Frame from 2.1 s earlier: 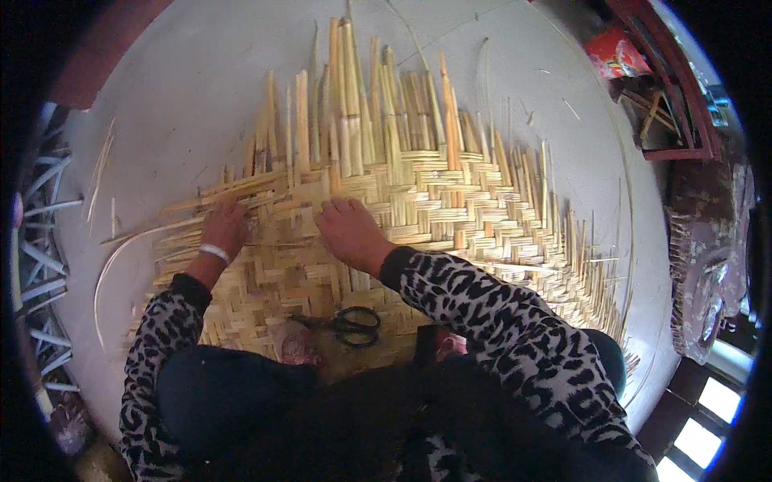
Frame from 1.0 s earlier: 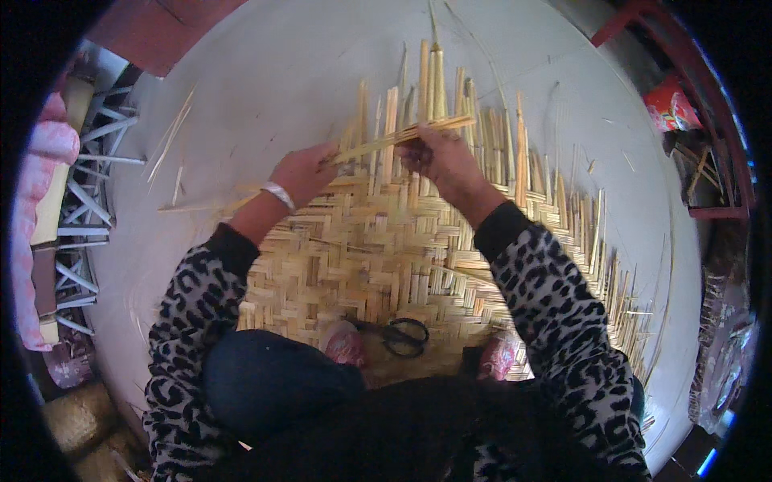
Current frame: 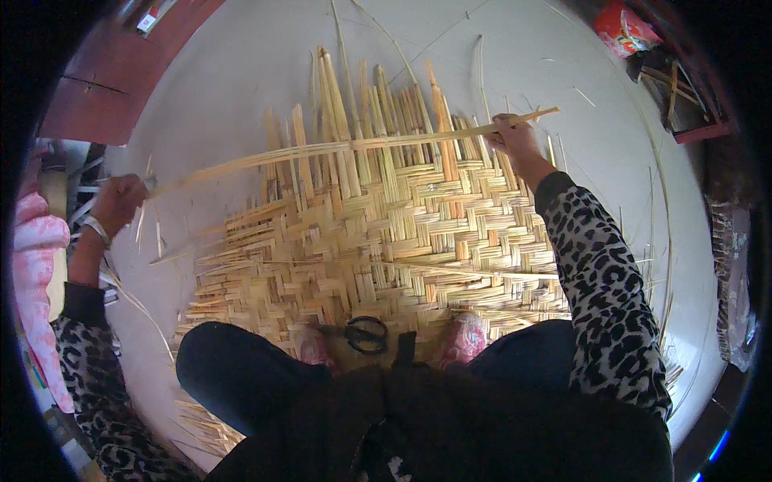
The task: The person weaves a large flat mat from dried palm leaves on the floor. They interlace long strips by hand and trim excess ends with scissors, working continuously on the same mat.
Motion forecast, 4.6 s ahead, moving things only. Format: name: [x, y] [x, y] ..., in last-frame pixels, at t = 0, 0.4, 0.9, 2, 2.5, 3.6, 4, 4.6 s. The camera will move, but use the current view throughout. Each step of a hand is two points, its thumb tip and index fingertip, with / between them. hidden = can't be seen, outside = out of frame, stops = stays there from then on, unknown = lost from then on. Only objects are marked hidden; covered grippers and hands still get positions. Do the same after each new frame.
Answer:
tapered palm leaf strip: [344, 146] [341, 176] [367, 136] [351, 103] [380, 137] [416, 148] [387, 141] [386, 142]
left hand: [146, 189]/[140, 196] [156, 181]/[154, 176] [348, 149]/[343, 155] [337, 135]/[338, 132] [325, 159]/[323, 165] [402, 162]/[389, 162] [384, 149]/[380, 157] [388, 149]/[383, 156]
right hand: [494, 118]/[491, 119] [441, 129]/[436, 132] [393, 117]/[384, 124] [350, 117]/[340, 124] [411, 124]/[408, 121] [444, 138]/[437, 135] [410, 133]/[421, 120] [408, 143]/[420, 140]

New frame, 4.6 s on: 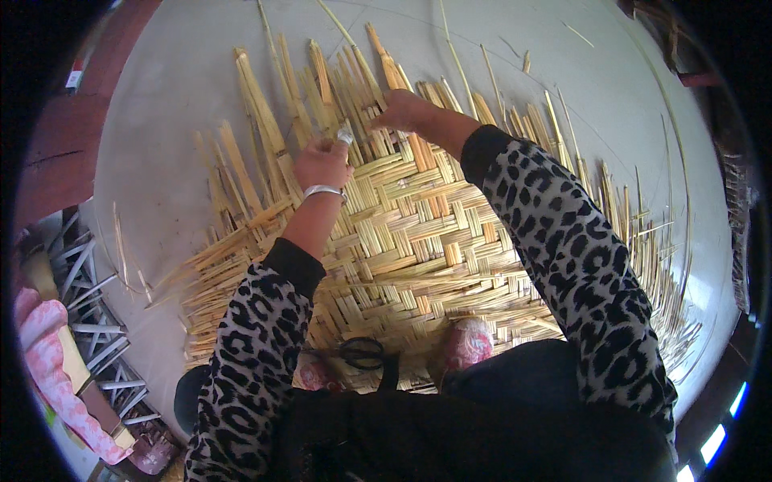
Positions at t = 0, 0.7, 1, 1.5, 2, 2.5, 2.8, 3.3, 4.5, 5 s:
tapered palm leaf strip: [339, 133] [363, 141] [368, 153] [373, 162] [421, 141] [442, 129] [425, 108] [407, 108] [367, 161] [359, 161]
left hand: [343, 141]/[339, 150] [355, 145]/[354, 144] [353, 166]/[342, 148] [371, 195]/[361, 163] [405, 162]/[408, 139] [433, 138]/[419, 134] [427, 126]/[413, 125] [419, 124]/[407, 124] [434, 169]/[427, 137] [425, 193]/[425, 164]
right hand: [367, 127]/[382, 119] [402, 102]/[397, 100] [425, 128]/[427, 125] [438, 135]/[437, 129] [456, 137]/[447, 123] [465, 97]/[463, 90] [437, 79]/[431, 89] [441, 101]/[446, 91] [441, 117]/[441, 110] [427, 149]/[423, 116]

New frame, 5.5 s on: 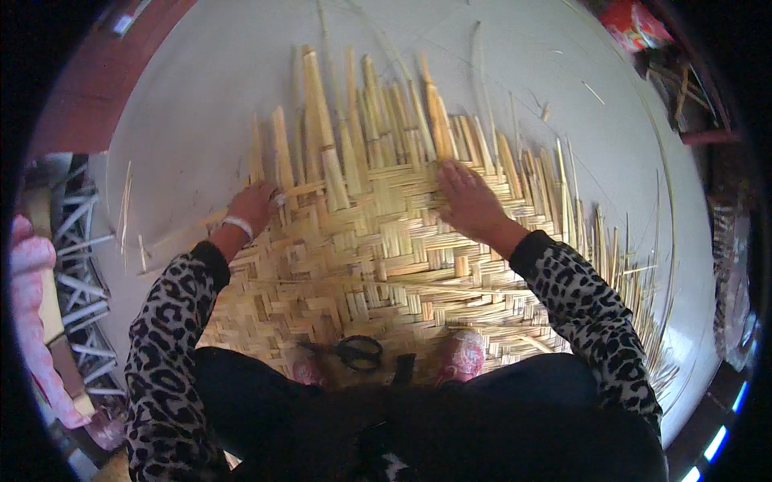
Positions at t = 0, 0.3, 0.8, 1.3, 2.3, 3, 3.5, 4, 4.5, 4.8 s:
black scissors: [347, 351] [347, 351] [342, 357] [338, 356] [288, 290] [230, 263] [324, 301] [355, 348] stops
short palm leaf strip: [263, 202] [257, 205] [246, 207] [232, 213] [223, 218] [238, 211] [257, 200] [268, 206] [278, 194] [273, 190]
left hand: [275, 202]/[272, 188] [280, 199]/[275, 201] [240, 208]/[241, 209] [223, 214]/[224, 216] [207, 228]/[209, 225] [202, 235]/[205, 238] [248, 268]/[253, 262] [286, 206]/[291, 211] [300, 165]/[300, 161] [295, 164]/[290, 163]
right hand: [440, 213]/[443, 173] [446, 208]/[449, 179] [364, 356]/[367, 351] [363, 372]/[360, 366] [279, 300]/[298, 295] [212, 260]/[235, 276] [310, 307]/[323, 290] [315, 192]/[319, 180] [314, 177]/[324, 174] [316, 177]/[325, 172]

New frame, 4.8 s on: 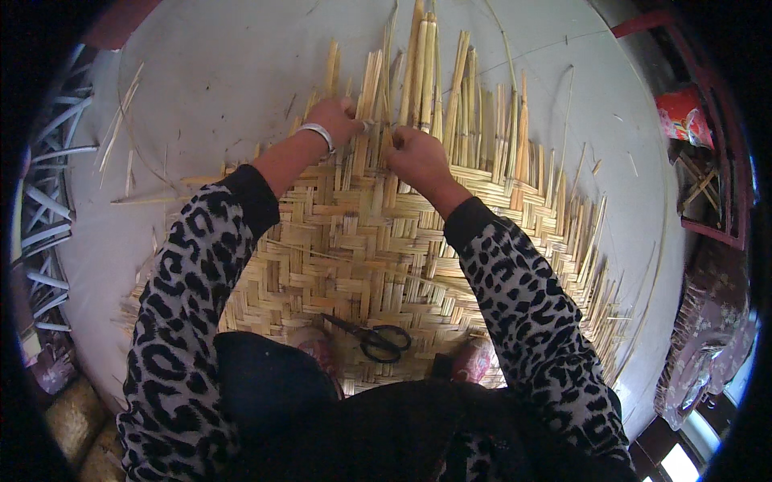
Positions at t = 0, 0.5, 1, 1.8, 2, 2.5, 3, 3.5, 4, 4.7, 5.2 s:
short palm leaf strip: [338, 145] [337, 151] [341, 149] [340, 153] [341, 154] [339, 165] [306, 166] [306, 166] [306, 166] hidden hidden
thin palm leaf strip: [422, 278] [422, 278] [422, 278] [422, 278] [422, 278] [422, 278] [430, 278] [460, 265] [416, 247] [493, 275] [493, 275]
left hand: [358, 124]/[350, 119] [363, 122]/[363, 112] [363, 135]/[371, 127] [330, 148]/[332, 139] [334, 149]/[327, 139] [334, 160]/[323, 156] [330, 223]/[328, 211] [317, 235]/[312, 224] [268, 230]/[271, 220] [341, 192]/[338, 186] [490, 276]/[487, 265]
right hand: [388, 148]/[397, 146] [388, 148]/[397, 145] [390, 147]/[397, 147] [396, 163]/[394, 155] [400, 168]/[394, 160] [406, 175]/[394, 169] [392, 273]/[381, 247] [408, 260]/[409, 253] [529, 292]/[523, 272] [542, 389]/[547, 383] [561, 382]/[562, 386]

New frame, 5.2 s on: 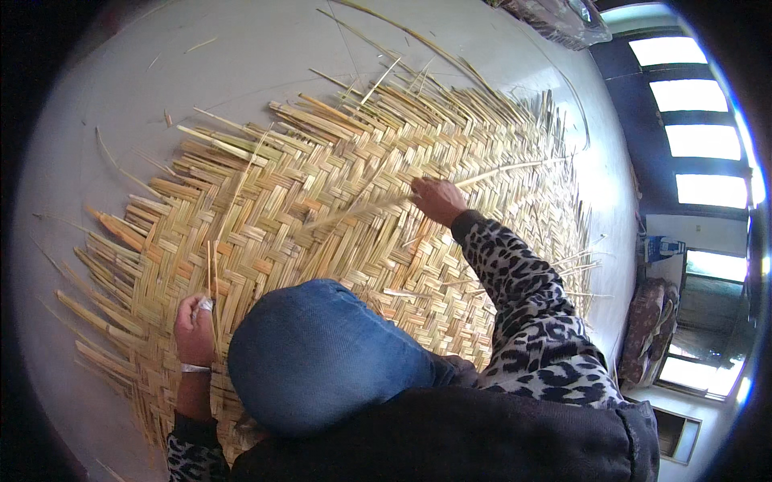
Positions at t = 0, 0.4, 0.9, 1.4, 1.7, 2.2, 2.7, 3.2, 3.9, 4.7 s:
long palm leaf strip: [452, 186] [341, 180] [189, 250] [170, 265] [152, 241] [125, 272] [113, 232] [114, 234] [118, 226] [113, 234]
left hand: [201, 302]/[200, 296] [173, 272]/[183, 260] [122, 280]/[126, 275] [95, 315]/[94, 311] [98, 321]/[99, 315] [98, 335]/[99, 333] [117, 301]/[115, 296] [119, 298]/[122, 298] [83, 289]/[95, 276] [88, 260]/[96, 255]
right hand: [412, 195]/[419, 194] [228, 243]/[223, 233] [200, 243]/[223, 233] [199, 248]/[211, 242] [169, 216]/[180, 205] [126, 264]/[136, 261] [118, 238]/[121, 238] [116, 241]/[117, 239] [139, 240]/[131, 242] [121, 247]/[121, 245]

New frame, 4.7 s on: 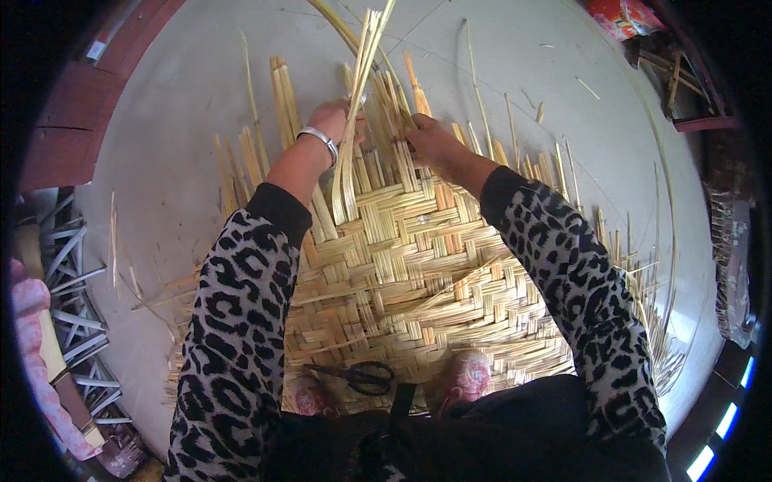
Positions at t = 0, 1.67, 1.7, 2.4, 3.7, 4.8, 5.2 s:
long palm leaf strip: [407, 120] [444, 159] [443, 159] [423, 170] [422, 170] [440, 166] [423, 160]
left hand: [357, 101]/[363, 107] [295, 200]/[296, 198] [296, 202]/[297, 200] [239, 209]/[255, 208] [290, 190]/[292, 188] [264, 204]/[252, 202] [253, 207]/[243, 209]
right hand: [402, 140]/[399, 137] [426, 159]/[440, 166] [427, 162]/[441, 167] [313, 206]/[315, 197] [306, 191]/[315, 182] [443, 159]/[452, 150] [431, 152]/[445, 149]

